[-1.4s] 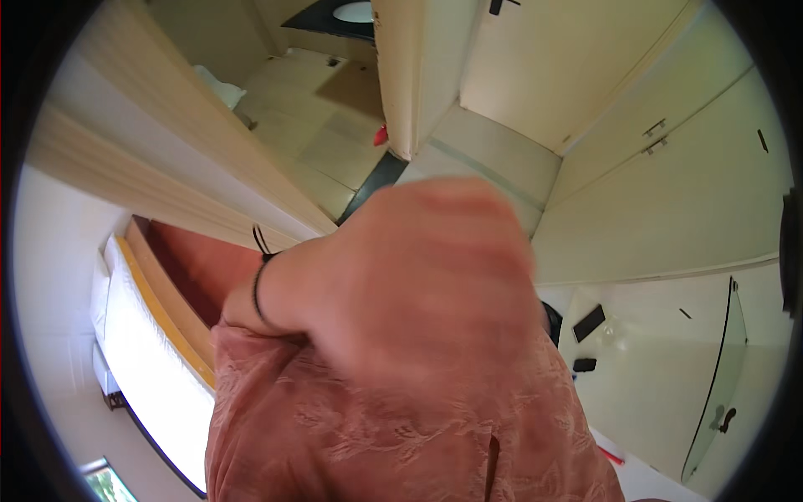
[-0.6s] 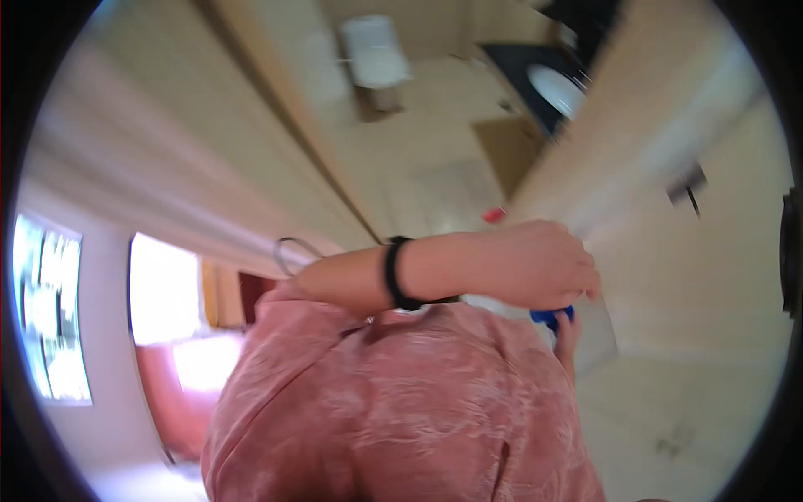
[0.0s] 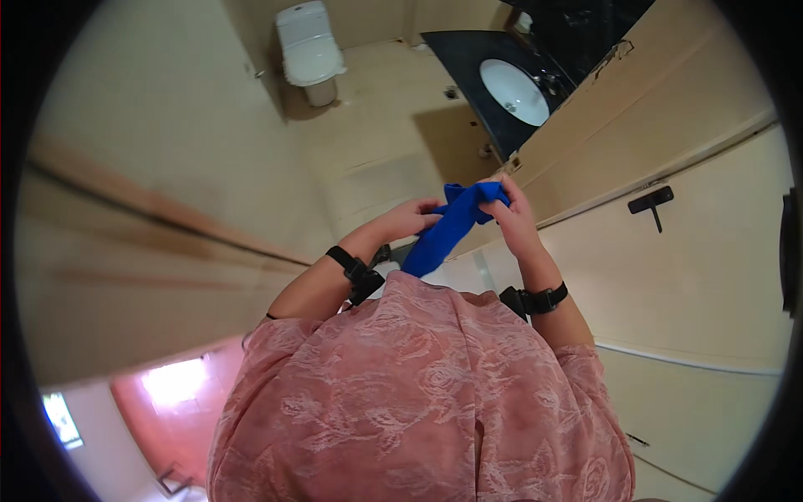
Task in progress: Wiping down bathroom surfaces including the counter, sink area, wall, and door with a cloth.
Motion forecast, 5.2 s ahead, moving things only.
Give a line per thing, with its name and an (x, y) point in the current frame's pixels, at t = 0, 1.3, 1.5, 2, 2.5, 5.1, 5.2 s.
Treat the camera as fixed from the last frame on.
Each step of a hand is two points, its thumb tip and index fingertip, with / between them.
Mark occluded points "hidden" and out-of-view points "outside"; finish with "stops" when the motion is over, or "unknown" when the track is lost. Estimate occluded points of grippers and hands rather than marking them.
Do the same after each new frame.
blue cloth: (452, 223) (463, 88) (482, 97) (466, 92) (450, 75) (453, 50) (452, 52)
left hand: (441, 223)/(449, 216) (444, 86)/(444, 86) (466, 84)/(467, 86) (466, 74)/(471, 74) (451, 90)/(464, 86) (451, 56)/(456, 50) (449, 59)/(455, 52)
right hand: (478, 202)/(479, 192) (488, 81)/(489, 80) (508, 100)/(511, 106) (486, 105)/(479, 114) (498, 134)/(514, 139) stops

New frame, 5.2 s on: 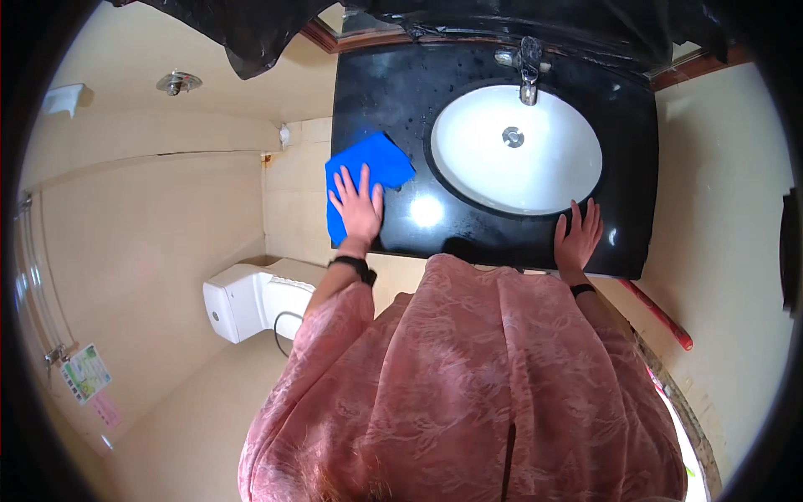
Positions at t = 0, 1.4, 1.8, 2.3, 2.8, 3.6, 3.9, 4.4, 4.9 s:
blue cloth: (364, 173) (393, 129) (434, 66) (444, 74) (418, 68) (457, 68) (362, 77) (383, 198) (399, 120)
left hand: (379, 187)/(364, 166) (428, 153)/(427, 126) (468, 76)/(462, 54) (477, 94)/(475, 70) (437, 73)/(433, 54) (492, 84)/(483, 72) (392, 80)/(379, 75) (413, 216)/(399, 209) (427, 132)/(414, 124)

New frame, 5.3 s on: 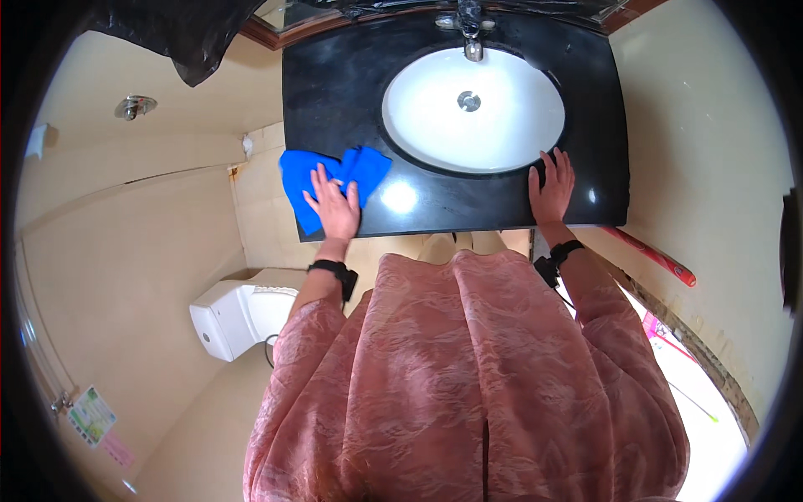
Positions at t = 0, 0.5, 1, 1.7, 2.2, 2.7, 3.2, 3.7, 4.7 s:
blue cloth: (330, 181) (434, 185) (502, 195) (465, 202) (444, 193) (410, 199) (331, 202) (383, 203) (573, 173)
left hand: (354, 184)/(341, 184) (442, 232)/(439, 199) (506, 212)/(501, 176) (467, 236)/(460, 200) (468, 206)/(452, 180) (442, 205)/(420, 175) (334, 199)/(307, 183) (398, 207)/(372, 186) (552, 201)/(555, 170)
right hand: (534, 170)/(544, 153) (437, 220)/(427, 198) (512, 203)/(505, 180) (476, 221)/(468, 195) (477, 216)/(466, 199) (463, 219)/(449, 193) (351, 205)/(333, 185) (416, 217)/(402, 189) (564, 181)/(580, 164)

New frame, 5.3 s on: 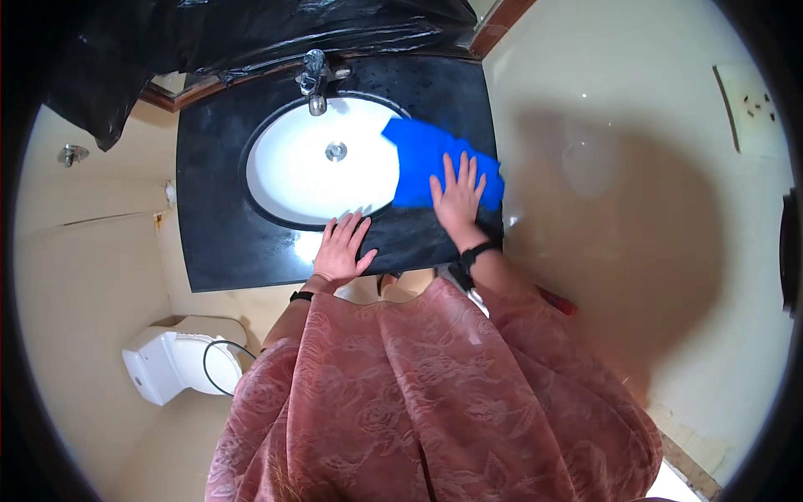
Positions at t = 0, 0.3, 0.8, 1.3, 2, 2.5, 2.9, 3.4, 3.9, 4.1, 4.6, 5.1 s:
blue cloth: (443, 168) (432, 201) (452, 112) (475, 107) (474, 99) (434, 123) (435, 78) (449, 77) (405, 73) (399, 78) (407, 95) (402, 92)
right hand: (433, 180)/(448, 157) (422, 211)/(436, 182) (461, 123)/(464, 112) (486, 119)/(483, 97) (445, 96)/(454, 77) (411, 136)/(407, 116) (407, 78)/(414, 60) (423, 78)/(423, 61) (376, 76)/(378, 58) (376, 89)/(372, 72) (393, 108)/(378, 96) (390, 111)/(376, 99)

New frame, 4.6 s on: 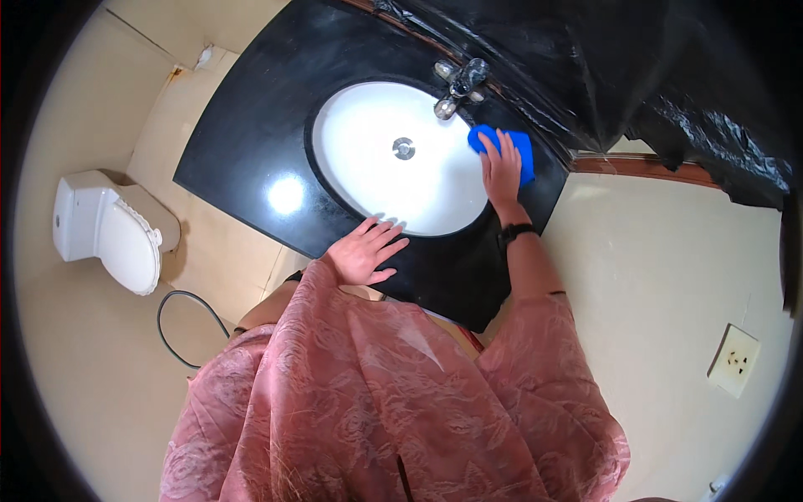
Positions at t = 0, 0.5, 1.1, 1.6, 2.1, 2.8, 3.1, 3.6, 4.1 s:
blue cloth: (504, 153) (501, 147) (493, 127) (500, 215) (435, 234) (507, 263) (537, 193) (506, 132) (485, 145)
left hand: (392, 270)/(406, 239) (391, 269)/(406, 238) (393, 270)/(407, 238) (393, 268)/(407, 237) (390, 264)/(402, 240) (278, 129)/(267, 101) stops
right hand: (483, 153)/(482, 134) (478, 152)/(476, 134) (470, 136)/(460, 123) (474, 213)/(478, 201) (411, 240)/(415, 222) (492, 244)/(511, 237) (524, 174)/(542, 173) (482, 114)/(497, 108) (457, 121)/(474, 114)

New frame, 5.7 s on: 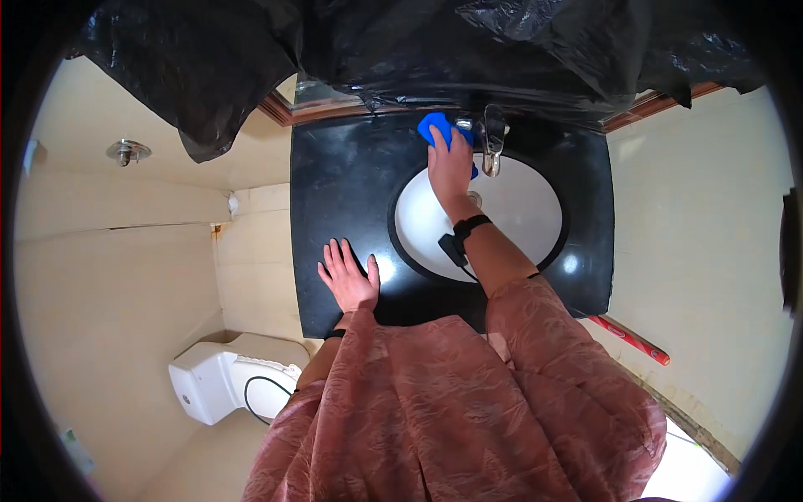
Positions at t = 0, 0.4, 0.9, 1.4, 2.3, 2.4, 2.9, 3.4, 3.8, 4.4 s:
blue cloth: (445, 138) (405, 137) (379, 145) (407, 130) (423, 150) (405, 169) (484, 163) (497, 177) (479, 130) (484, 119)
right hand: (431, 144)/(435, 123) (388, 151)/(380, 135) (361, 159)/(356, 144) (385, 146)/(381, 128) (404, 163)/(401, 146) (395, 181)/(386, 167) (481, 179)/(476, 163) (495, 183)/(493, 164) (478, 146)/(475, 129) (480, 135)/(478, 121)

